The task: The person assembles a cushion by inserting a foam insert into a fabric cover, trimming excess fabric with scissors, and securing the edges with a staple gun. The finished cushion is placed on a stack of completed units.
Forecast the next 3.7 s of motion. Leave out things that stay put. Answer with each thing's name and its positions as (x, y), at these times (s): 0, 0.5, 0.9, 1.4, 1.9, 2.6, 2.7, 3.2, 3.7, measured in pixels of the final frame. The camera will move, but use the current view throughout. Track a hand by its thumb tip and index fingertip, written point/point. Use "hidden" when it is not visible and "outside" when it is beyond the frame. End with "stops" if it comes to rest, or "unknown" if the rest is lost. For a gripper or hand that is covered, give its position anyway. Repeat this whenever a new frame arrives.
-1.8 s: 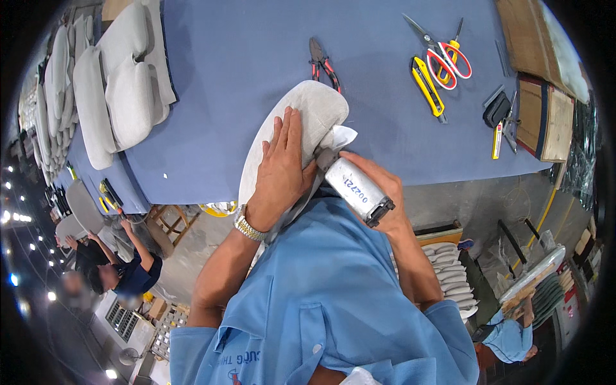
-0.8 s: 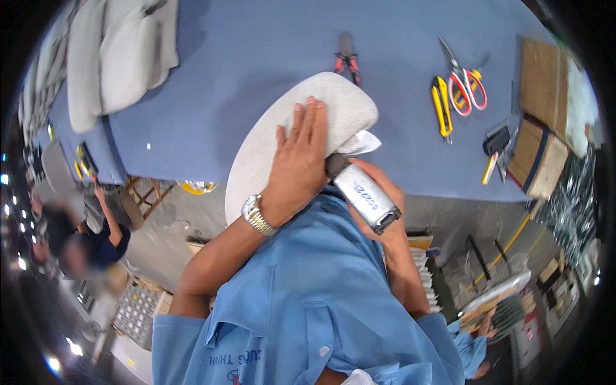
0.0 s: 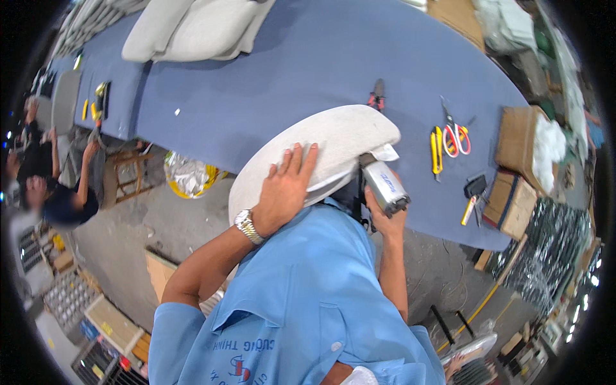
gray fabric-covered cushion: (306, 159) (263, 152) (269, 150) (275, 139) (277, 136) (268, 148) (272, 148) (277, 140) (274, 143)
silver pneumatic staple gun: (383, 185) (324, 176) (316, 175) (301, 178) (301, 178) (303, 177) (304, 173) (301, 182) (291, 188)
left hand: (303, 182)/(313, 146) (251, 143)/(266, 125) (291, 125)/(306, 113) (282, 152)/(293, 111) (280, 153)/(295, 110) (284, 142)/(304, 115) (286, 128)/(300, 113) (277, 164)/(287, 125) (272, 161)/(285, 119)
right hand: (366, 189)/(379, 169) (306, 182)/(322, 157) (300, 181)/(322, 152) (287, 185)/(314, 154) (289, 183)/(312, 152) (288, 184)/(312, 160) (289, 182)/(311, 158) (287, 189)/(307, 169) (279, 195)/(301, 163)

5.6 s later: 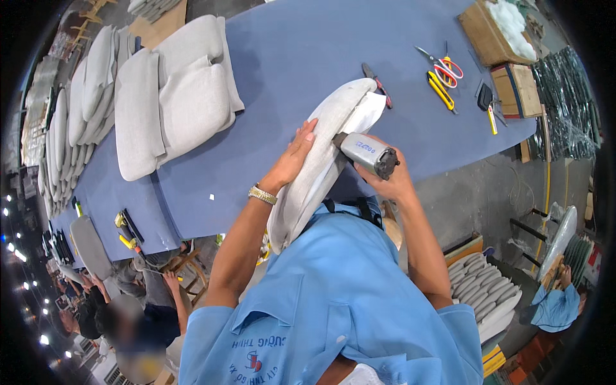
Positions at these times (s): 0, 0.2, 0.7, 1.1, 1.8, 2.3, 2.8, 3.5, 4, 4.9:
gray fabric-covered cushion: (318, 157) (320, 146) (318, 143) (320, 143) (321, 141) (318, 141) (317, 146) (323, 141) stops
silver pneumatic staple gun: (366, 153) (360, 149) (359, 165) (361, 170) (351, 176) (349, 171) (370, 147) (362, 172) (363, 172) (354, 174)
left hand: (310, 133)/(309, 117) (322, 146)/(312, 118) (325, 163)/(310, 122) (324, 166)/(311, 122) (324, 165)/(307, 121) (321, 165)/(308, 121) (328, 135)/(321, 107) (324, 166)/(306, 126) (326, 169)/(310, 126) (331, 175)/(319, 121)
right hand: (356, 165)/(354, 136) (353, 163)/(350, 130) (353, 179)/(348, 139) (353, 178)/(350, 144) (346, 187)/(342, 149) (341, 181)/(338, 147) (362, 164)/(359, 136) (354, 178)/(350, 146) (356, 181)/(350, 148) (347, 187)/(341, 153)

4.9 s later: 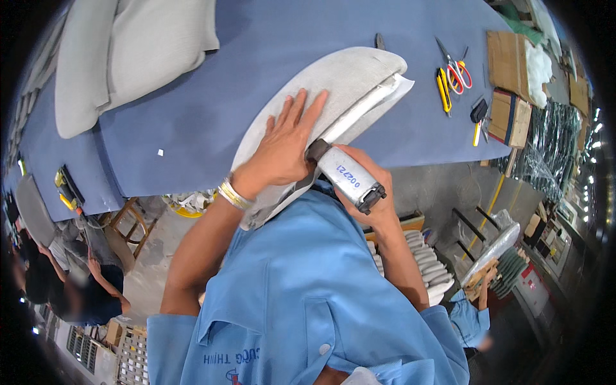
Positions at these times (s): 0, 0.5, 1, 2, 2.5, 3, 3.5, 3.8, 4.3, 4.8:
gray fabric-covered cushion: (313, 125) (311, 122) (312, 121) (310, 128) (315, 95) (327, 105) (332, 109) (333, 106) (328, 109) (327, 113)
silver pneumatic staple gun: (346, 175) (340, 173) (338, 186) (331, 196) (315, 136) (347, 148) (356, 177) (347, 178) (349, 183) (350, 178)
left hand: (313, 161)/(317, 96) (299, 164)/(286, 109) (295, 166)/(285, 113) (290, 167)/(287, 114) (290, 125)/(287, 79) (311, 145)/(309, 83) (310, 153)/(292, 99) (305, 158)/(286, 106) (303, 161)/(289, 107) (305, 160)/(299, 106)
right hand: (335, 187)/(337, 147) (332, 183)/(338, 146) (329, 193)/(331, 153) (320, 205)/(321, 166) (314, 158)/(316, 111) (338, 163)/(345, 126) (344, 188)/(349, 145) (337, 192)/(337, 148) (339, 196)/(337, 151) (342, 197)/(336, 154)

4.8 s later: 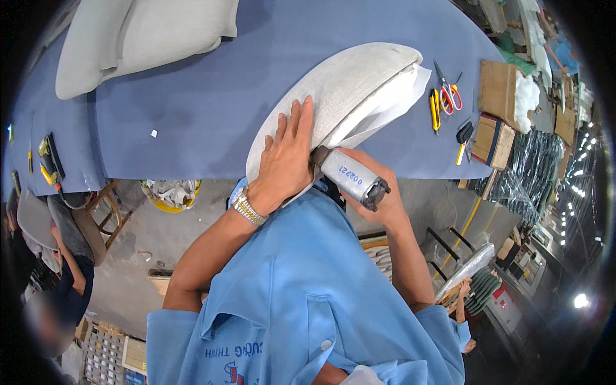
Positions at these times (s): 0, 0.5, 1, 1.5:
silver pneumatic staple gun: (350, 176) (351, 174) (344, 190) (342, 195)
left hand: (304, 158)/(307, 103) (300, 176)/(291, 115) (298, 174)/(287, 122) (293, 176)/(286, 120)
right hand: (341, 194)/(340, 152) (338, 187)/(340, 152) (333, 202)/(334, 162) (331, 206)/(332, 169)

